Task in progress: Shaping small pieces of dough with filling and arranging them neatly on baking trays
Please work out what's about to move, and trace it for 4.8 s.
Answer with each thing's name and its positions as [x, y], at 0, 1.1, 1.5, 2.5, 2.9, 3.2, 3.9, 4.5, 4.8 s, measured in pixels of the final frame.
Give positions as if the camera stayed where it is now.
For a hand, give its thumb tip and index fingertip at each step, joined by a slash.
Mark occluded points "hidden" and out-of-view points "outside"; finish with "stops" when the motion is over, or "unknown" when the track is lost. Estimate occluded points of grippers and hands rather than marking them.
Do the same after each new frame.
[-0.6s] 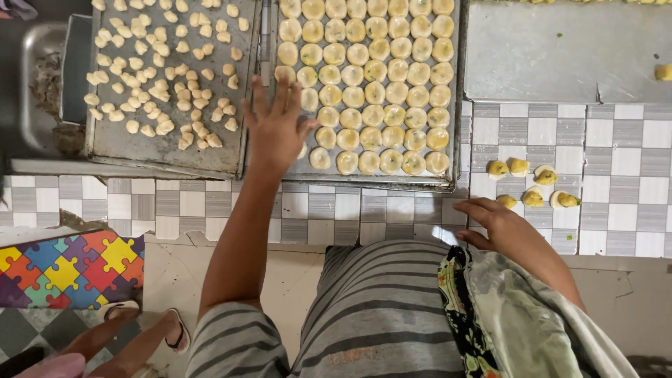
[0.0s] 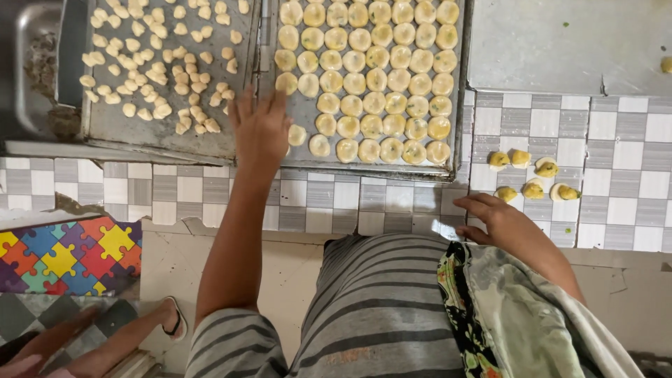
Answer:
round dimpled dough piece: [295, 135] [305, 105] stops
left hand: [292, 119]/[283, 87] [326, 132]/[305, 98] [324, 151]/[310, 126] [289, 174]/[256, 135] [234, 172]/[206, 130] [235, 175]/[211, 131] [225, 150]/[206, 104] [231, 160]/[214, 116] [250, 171]/[242, 128]
right hand: [460, 233]/[455, 202] [454, 245]/[452, 214] [447, 251]/[442, 219] [320, 196]/[323, 145] [294, 186]/[316, 144] [294, 182]/[317, 146] [294, 135]/[324, 103] [297, 176]/[325, 132] [292, 187]/[314, 146]

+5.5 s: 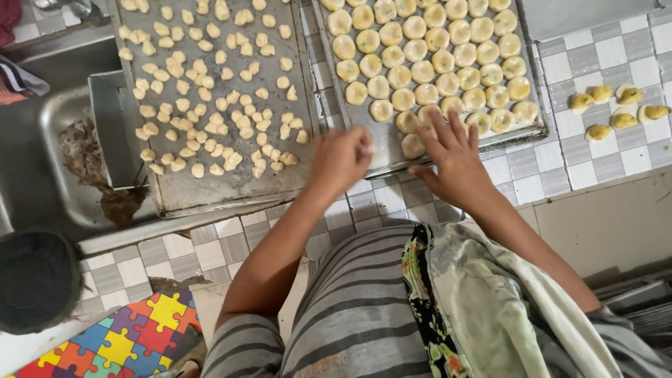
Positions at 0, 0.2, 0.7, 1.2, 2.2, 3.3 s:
round dimpled dough piece: [370, 153] [363, 119] stops
left hand: [371, 157]/[367, 149] [365, 123]/[356, 116] [350, 120]/[349, 109] [345, 119]/[338, 97] [346, 118]/[334, 86] [387, 172]/[375, 141]
right hand: [406, 173]/[413, 127] [387, 164]/[391, 117] [352, 158]/[355, 111] [367, 157]/[379, 108] [358, 107]/[374, 58] [437, 173]/[450, 124]

